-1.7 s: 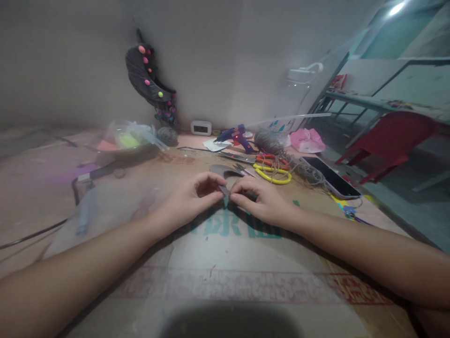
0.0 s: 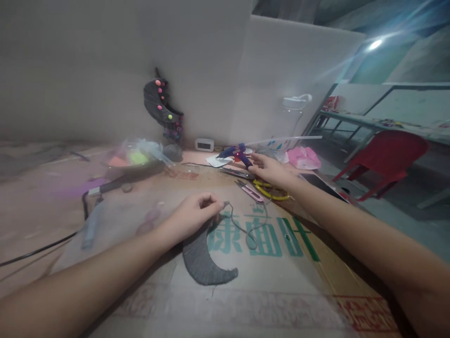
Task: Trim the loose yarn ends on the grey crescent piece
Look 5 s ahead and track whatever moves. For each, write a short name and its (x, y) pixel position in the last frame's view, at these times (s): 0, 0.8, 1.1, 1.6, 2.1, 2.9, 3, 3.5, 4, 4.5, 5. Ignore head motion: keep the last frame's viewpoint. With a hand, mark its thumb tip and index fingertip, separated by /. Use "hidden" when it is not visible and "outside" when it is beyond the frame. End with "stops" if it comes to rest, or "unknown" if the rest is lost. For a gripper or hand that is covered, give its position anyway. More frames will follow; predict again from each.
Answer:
blue hot glue gun: (236, 152) (257, 148) (268, 183) (270, 195) (268, 197) (267, 196) (269, 191) (246, 147) (238, 152) stops
right hand: (248, 168)/(247, 155) (248, 158)/(253, 165) (258, 194)/(259, 195) (262, 201)/(266, 203) (261, 203)/(264, 200) (261, 201)/(262, 199) (262, 196)/(265, 200) (242, 156)/(244, 155) (238, 159)/(240, 156) (239, 163)/(240, 159) unknown

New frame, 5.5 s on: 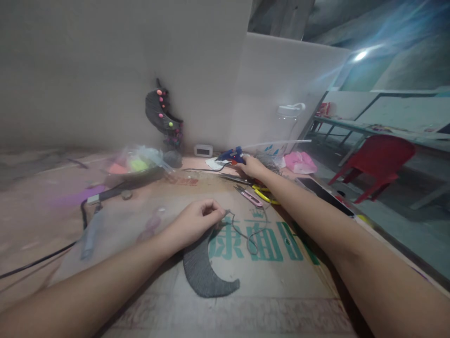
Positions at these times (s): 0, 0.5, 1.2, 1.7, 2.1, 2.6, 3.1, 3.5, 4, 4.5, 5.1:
grey yarn-wrapped crescent: (199, 272) (200, 273) (202, 270) (194, 285) (194, 289) (199, 280) (199, 282) (199, 283) (199, 281) stops
pink thread snips: (250, 196) (250, 196) (250, 196) (250, 196) (250, 196) (250, 196) (250, 196) (250, 196) (250, 196) (245, 193) (259, 189)
left hand: (229, 210)/(221, 221) (228, 210)/(221, 221) (227, 208)/(223, 216) (232, 222)/(230, 226) (233, 226)/(234, 229) (232, 217)/(232, 221) (233, 218)/(232, 223) (233, 219)/(232, 224) (233, 218)/(232, 223) (232, 222)/(235, 219) (233, 222)/(231, 224)

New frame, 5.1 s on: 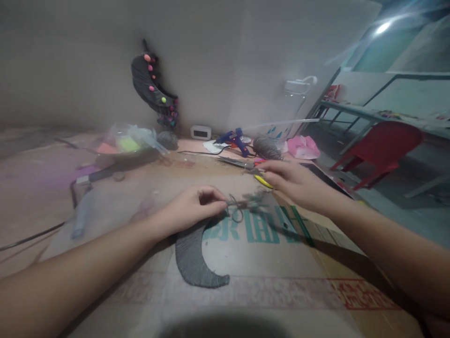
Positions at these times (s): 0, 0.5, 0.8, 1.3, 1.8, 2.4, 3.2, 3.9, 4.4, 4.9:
pink thread snips: (259, 172) (246, 201) (244, 205) (243, 206) (243, 206) (244, 189) stops
left hand: (229, 204)/(228, 207) (229, 208)/(235, 197) (229, 209)/(235, 196) (230, 210)/(235, 198) (231, 209)/(236, 197) (230, 203)/(223, 206) stops
right hand: (263, 174)/(254, 173) (253, 202)/(246, 202) (251, 205)/(242, 204) (250, 205)/(239, 206) (249, 207)/(240, 208) (253, 193)/(246, 181) (240, 204)/(233, 203) (232, 211)/(232, 198) (236, 207)/(234, 204) (256, 164)/(251, 160)

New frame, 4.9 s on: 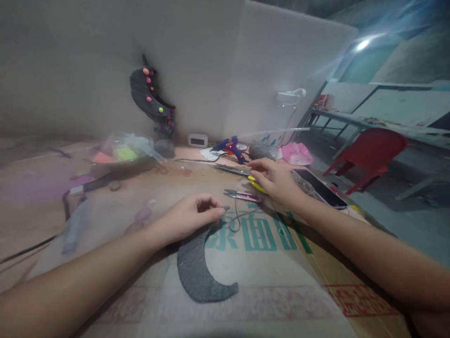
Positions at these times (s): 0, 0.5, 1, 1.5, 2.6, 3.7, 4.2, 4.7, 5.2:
grey yarn-wrapped crescent: (193, 275) (196, 264) (195, 268) (196, 268) (193, 270) (193, 269) stops
blue hot glue gun: (229, 146) (229, 146) (228, 147) (253, 129) (268, 200) (269, 199) (269, 199) (273, 187) (239, 143)
left hand: (226, 211)/(221, 216) (224, 204)/(223, 206) (226, 209)/(227, 209) (226, 207)/(221, 217) (222, 208)/(216, 215) stops
right hand: (252, 171)/(247, 167) (240, 155)/(239, 145) (230, 153)/(232, 150) (245, 139)/(244, 146) (259, 206)/(260, 203) (259, 205)/(257, 201) (259, 207)/(257, 202) (264, 192)/(267, 201) (238, 147)/(243, 152)

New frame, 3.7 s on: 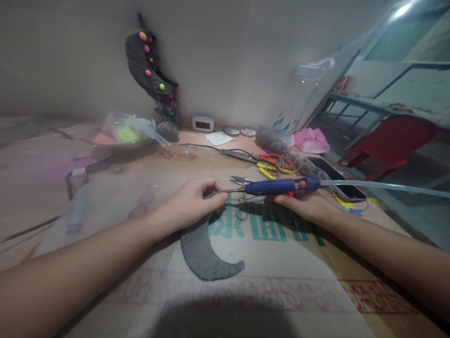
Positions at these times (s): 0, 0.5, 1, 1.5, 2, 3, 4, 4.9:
blue hot glue gun: (283, 188) (283, 188) (290, 174) (249, 126) (238, 130) stops
right hand: (269, 194)/(266, 190) (268, 196)/(266, 191) (276, 181)/(278, 191) (248, 131)/(252, 136) (239, 139)/(241, 135) (236, 195)/(234, 194) (267, 163)/(261, 161) (251, 175)/(250, 175)

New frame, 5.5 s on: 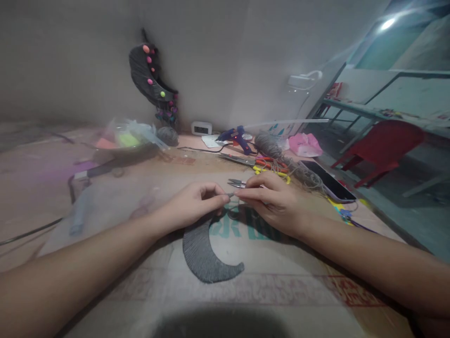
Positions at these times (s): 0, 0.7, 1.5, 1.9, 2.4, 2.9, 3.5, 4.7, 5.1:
left hand: (231, 198)/(223, 209) (233, 198)/(224, 209) (232, 199)/(224, 210) (232, 199)/(223, 210) (228, 202)/(227, 208) (229, 206)/(227, 212) (230, 199)/(226, 209) (229, 193)/(224, 203) (230, 193)/(224, 203)
right hand: (246, 196)/(234, 197) (250, 178)/(257, 174) (247, 177)/(243, 180) (245, 181)/(245, 193) (234, 202)/(233, 199) (235, 200)/(238, 204) (254, 169)/(249, 172) (246, 176)/(245, 182) (242, 184)/(247, 182)

